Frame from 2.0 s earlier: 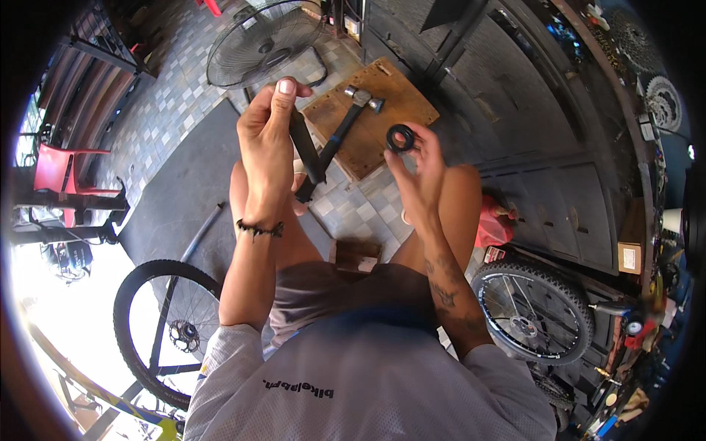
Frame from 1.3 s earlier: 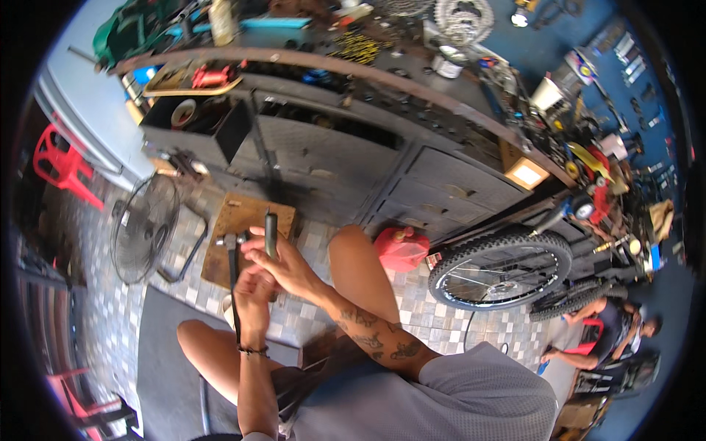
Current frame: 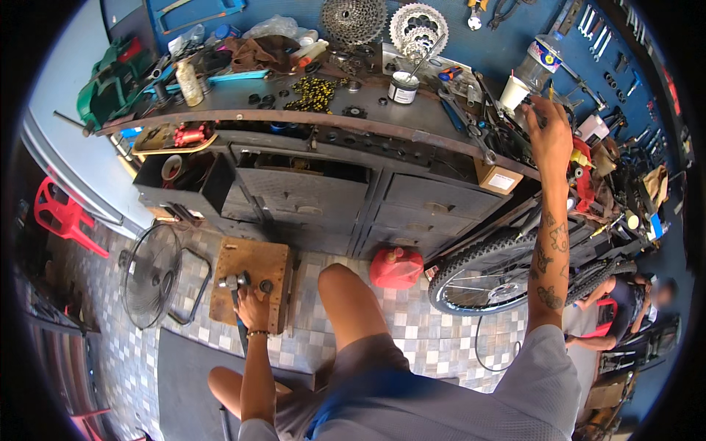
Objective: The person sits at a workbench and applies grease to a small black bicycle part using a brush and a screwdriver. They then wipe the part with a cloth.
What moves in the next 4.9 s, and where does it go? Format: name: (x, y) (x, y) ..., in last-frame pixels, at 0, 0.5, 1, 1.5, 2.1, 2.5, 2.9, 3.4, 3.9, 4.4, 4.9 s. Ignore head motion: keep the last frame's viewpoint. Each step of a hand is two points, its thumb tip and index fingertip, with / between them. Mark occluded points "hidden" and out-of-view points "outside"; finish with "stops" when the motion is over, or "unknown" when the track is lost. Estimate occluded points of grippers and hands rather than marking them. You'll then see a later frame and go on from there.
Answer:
black bottom bracket cup: (266, 287) (266, 287) (424, 134) (427, 122) (426, 124) (425, 132) (420, 134) (415, 136) (413, 136) (411, 140) (415, 145)
thin black ring: hidden hidden (471, 138) (458, 128) (425, 131) hidden hidden hidden hidden hidden hidden
left hand: (267, 298)/(253, 289) (269, 292)/(256, 287) (426, 150)/(414, 124) (406, 119)/(382, 72) (398, 148)/(401, 126) (404, 156)/(412, 133) (396, 155)/(412, 137) (404, 153)/(410, 131) (404, 147)/(406, 129) (397, 157)/(408, 142) (394, 165)/(411, 145)
right hand: (528, 107)/(535, 100) (515, 115)/(523, 109) (469, 146)/(481, 131) (458, 142)/(465, 121) (428, 152)/(432, 119) (438, 149)/(439, 136) (432, 144)/(433, 134) (422, 135)/(429, 136) (419, 141)/(425, 135) (416, 150)/(424, 139) (423, 159)/(424, 145)

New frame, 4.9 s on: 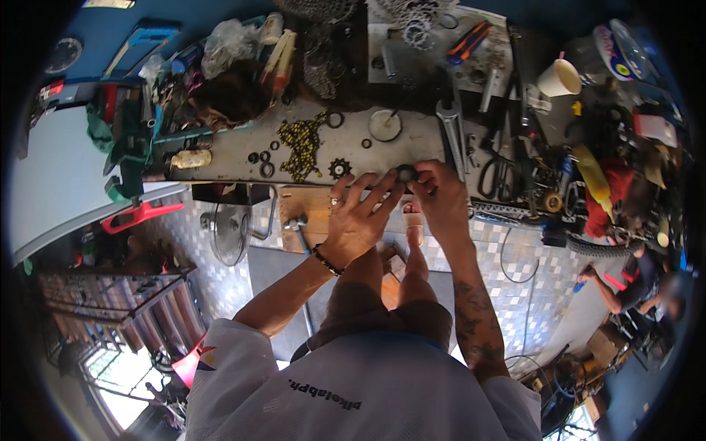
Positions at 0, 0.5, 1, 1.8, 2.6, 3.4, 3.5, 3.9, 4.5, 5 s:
screwdriver with yellow and black handle: hidden hidden hidden hidden hidden (256, 235) (292, 224) (341, 208) (352, 198) (368, 203)
left hand: (381, 207)/(396, 188) (462, 248)/(501, 232) (498, 226)/(494, 215) (498, 276)/(496, 266) (467, 305)/(464, 294) (126, 331)/(173, 295) (158, 291)/(216, 271) (276, 218)/(315, 229) (310, 205)/(338, 219) (368, 213)/(381, 231)
right hand: (415, 184)/(417, 167) (538, 270)/(533, 216) (684, 231)/(685, 223) (640, 204)/(649, 196) (643, 160)/(639, 151) (399, 215)/(410, 189) (400, 199)/(413, 166) (400, 197)/(405, 167) (412, 184)/(415, 170) (413, 182)/(412, 171)

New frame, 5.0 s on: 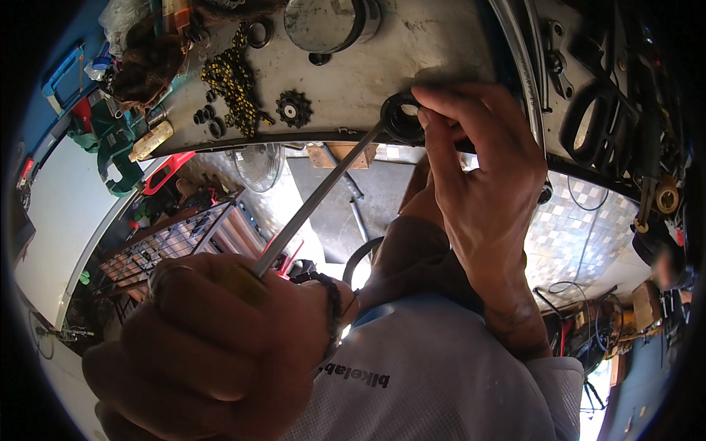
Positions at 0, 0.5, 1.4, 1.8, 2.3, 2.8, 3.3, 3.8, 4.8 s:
screwdriver with yellow and black handle: (274, 249) (251, 272) (265, 246) (277, 243) (247, 246) (262, 236) (247, 252) (252, 232) (232, 240)
left hand: outside/(209, 439) outside outside/(209, 438) outside unknown
right hand: (431, 115)/(426, 95) (409, 143)/(412, 78) (435, 113)/(426, 89) (430, 118)/(424, 91) (409, 144)/(414, 86) (413, 145)/(412, 90) (415, 144)/(403, 84) (416, 142)/(412, 93) (409, 146)/(409, 76)

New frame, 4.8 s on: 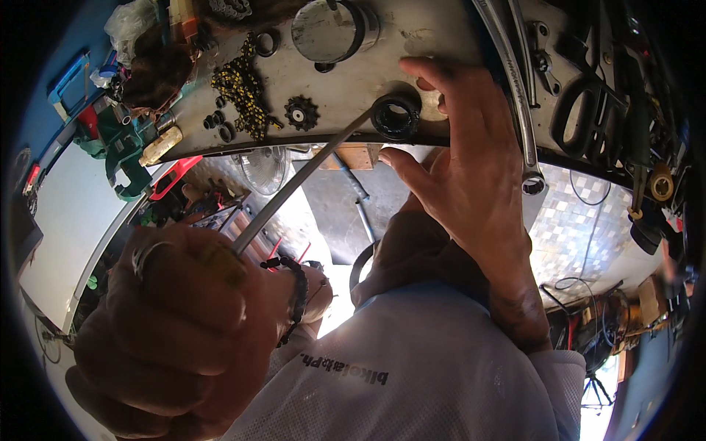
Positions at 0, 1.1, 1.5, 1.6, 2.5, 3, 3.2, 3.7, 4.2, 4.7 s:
black bottom bracket cup: (395, 116) (391, 117) (391, 118) (391, 116) (387, 118) (382, 115) (382, 116) (382, 116) (396, 105) (374, 380)
screwdriver with yellow and black handle: (252, 229) (258, 214) (266, 225) (256, 226) (258, 221) (260, 198) (257, 196) (256, 193) (130, 264) (216, 150)
left hand: (124, 429)/(180, 405) (116, 408)/(172, 380) (119, 410)/(177, 383) (120, 411)/(178, 384) (117, 417)/(174, 381) (125, 430)/(168, 380) (112, 412)/(157, 364) (99, 405)/(132, 357) (114, 315)/(88, 266) (244, 144)/(225, 158)
right hand: (409, 145)/(405, 81) (410, 146)/(398, 97) (406, 146)/(397, 96) (403, 143)/(397, 92) (406, 147)/(386, 96) (395, 143)/(390, 99) (396, 144)/(388, 97) (395, 145)/(387, 96) (393, 130)/(395, 81) (391, 366)/(392, 403)

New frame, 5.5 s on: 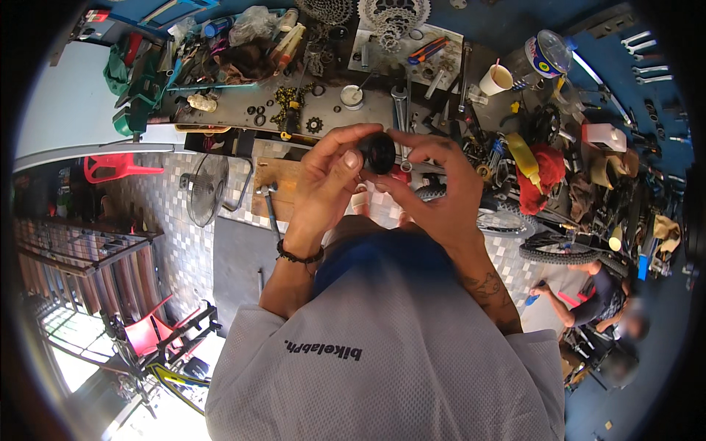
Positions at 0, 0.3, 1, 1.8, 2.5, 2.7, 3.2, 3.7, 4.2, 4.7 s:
black bottom bracket cup: (376, 152) (411, 167) (414, 153) (394, 143) (380, 165) (381, 168) (378, 169) (378, 166) (381, 163) (391, 161)
left hand: (353, 151)/(372, 119) (385, 161)/(408, 138) (400, 161)/(407, 127) (381, 159)/(381, 126) (352, 149)/(377, 146) (352, 145)/(377, 148) (352, 149)/(372, 150) (348, 155)/(365, 141) (358, 168)/(367, 137) (378, 183)/(380, 151)
right hand: (389, 177)/(410, 159) (448, 187)/(430, 170) (459, 180)/(429, 163) (446, 168)/(423, 142) (444, 169)/(407, 169) (442, 166)/(401, 175) (439, 178)/(403, 176) (436, 188)/(398, 175) (435, 182)/(401, 165) (428, 184)/(402, 164)

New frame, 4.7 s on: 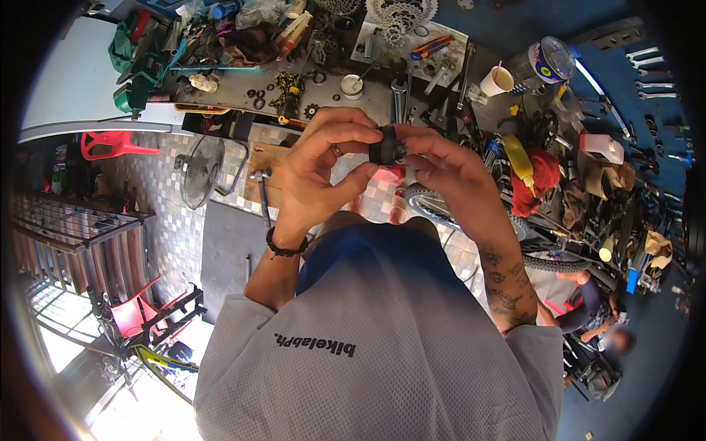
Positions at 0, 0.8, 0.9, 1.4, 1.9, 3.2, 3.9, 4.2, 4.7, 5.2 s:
black bottom bracket cup: (385, 147) (372, 152) (376, 153) (376, 150) (379, 144) (363, 120) stops
left hand: (370, 168)/(374, 135) (339, 141)/(369, 130) (345, 141)/(370, 131) (353, 141)/(369, 130) (349, 152)/(369, 111) (351, 119)/(349, 101) (272, 74)/(276, 65) (283, 75)/(292, 65) (329, 111)/(339, 101) (321, 118)/(327, 113)
right hand: (421, 172)/(396, 150) (429, 168)/(397, 155) (431, 165)/(395, 155) (427, 164)/(396, 152) (429, 163)/(417, 113) (437, 156)/(453, 132) (408, 177)/(427, 162) (406, 170)/(422, 157) (409, 163)/(427, 151) (394, 158)/(409, 141)

